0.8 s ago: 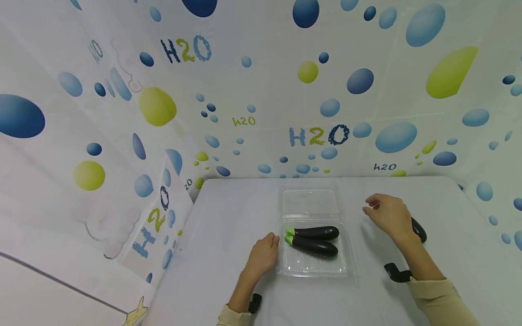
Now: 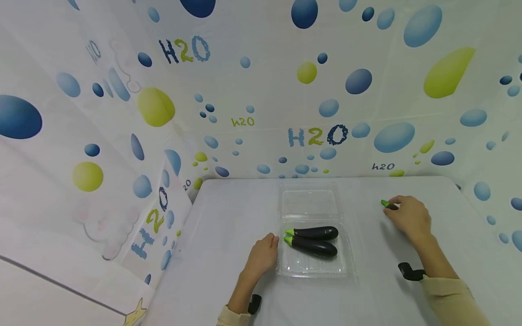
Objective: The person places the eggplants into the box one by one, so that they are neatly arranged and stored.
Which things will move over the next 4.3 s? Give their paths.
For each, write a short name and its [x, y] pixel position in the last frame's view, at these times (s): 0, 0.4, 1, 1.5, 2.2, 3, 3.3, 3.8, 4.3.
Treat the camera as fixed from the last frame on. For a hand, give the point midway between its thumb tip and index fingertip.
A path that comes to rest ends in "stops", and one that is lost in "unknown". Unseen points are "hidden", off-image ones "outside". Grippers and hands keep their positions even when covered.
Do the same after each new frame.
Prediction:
dark purple eggplant with green stem: [405, 221] [405, 221] [405, 222] [404, 222] [404, 223] [402, 216] [400, 214] [396, 211] [394, 208]
right hand: [381, 207] [391, 213] [401, 217] [402, 219] [402, 219] [400, 213] [397, 211] [393, 209] [391, 206]

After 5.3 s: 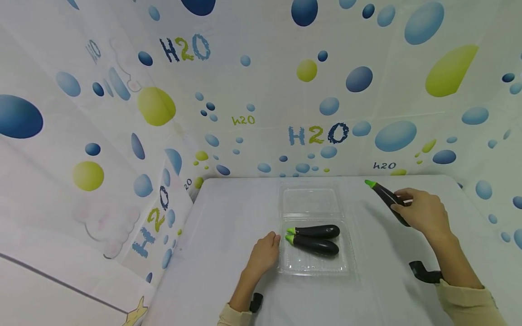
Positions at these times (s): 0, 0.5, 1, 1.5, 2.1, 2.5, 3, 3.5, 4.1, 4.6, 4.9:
dark purple eggplant with green stem: [391, 202] [384, 199] [376, 196] [367, 195] [355, 200] [346, 203] [339, 208] [331, 212] [324, 218] [319, 225] [317, 231]
right hand: [388, 200] [381, 198] [373, 197] [365, 196] [352, 200] [345, 203] [337, 208] [329, 212] [322, 218] [316, 225] [313, 230]

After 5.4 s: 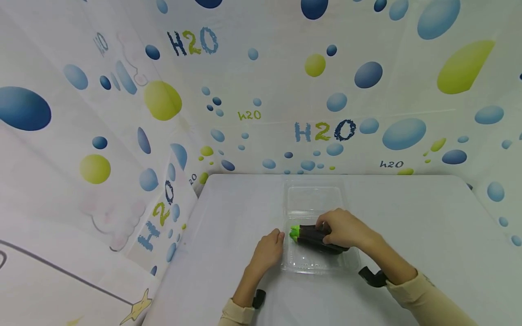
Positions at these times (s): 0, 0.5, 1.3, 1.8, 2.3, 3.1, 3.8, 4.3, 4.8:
dark purple eggplant with green stem: [319, 237] [318, 245] [317, 255] stops
left hand: [276, 238] [277, 238] [277, 238] [276, 238] [276, 238] [276, 237] [276, 223] [275, 210] [276, 200]
right hand: [314, 235] [312, 243] [310, 252] [313, 258] [312, 257] [308, 243] [325, 218] [345, 197] [349, 195]

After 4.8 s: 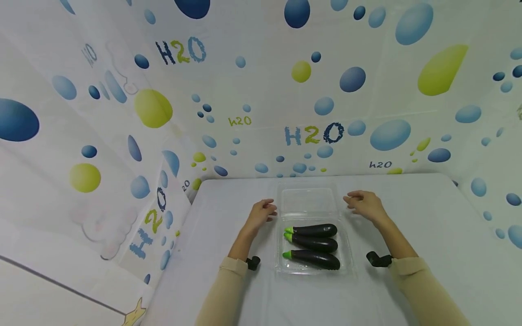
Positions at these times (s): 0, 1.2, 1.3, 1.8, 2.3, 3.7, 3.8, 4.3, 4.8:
clear plastic clamshell box: [312, 231] [312, 228] [312, 226] [311, 224] [312, 227] [312, 242] stops
left hand: [268, 204] [271, 201] [270, 201] [269, 201] [269, 204] [268, 222] [268, 224] [269, 228] [269, 233]
right hand: [340, 196] [336, 201] [337, 200] [338, 201] [339, 205] [342, 225] stops

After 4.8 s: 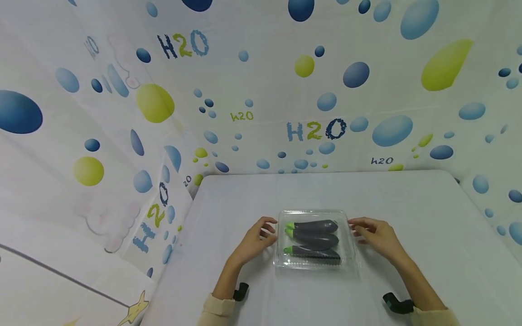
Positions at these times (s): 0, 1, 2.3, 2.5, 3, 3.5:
left hand: [271, 229] [272, 253] [271, 270] stops
right hand: [346, 225] [344, 229] [349, 271] [349, 270] [350, 271] [349, 266]

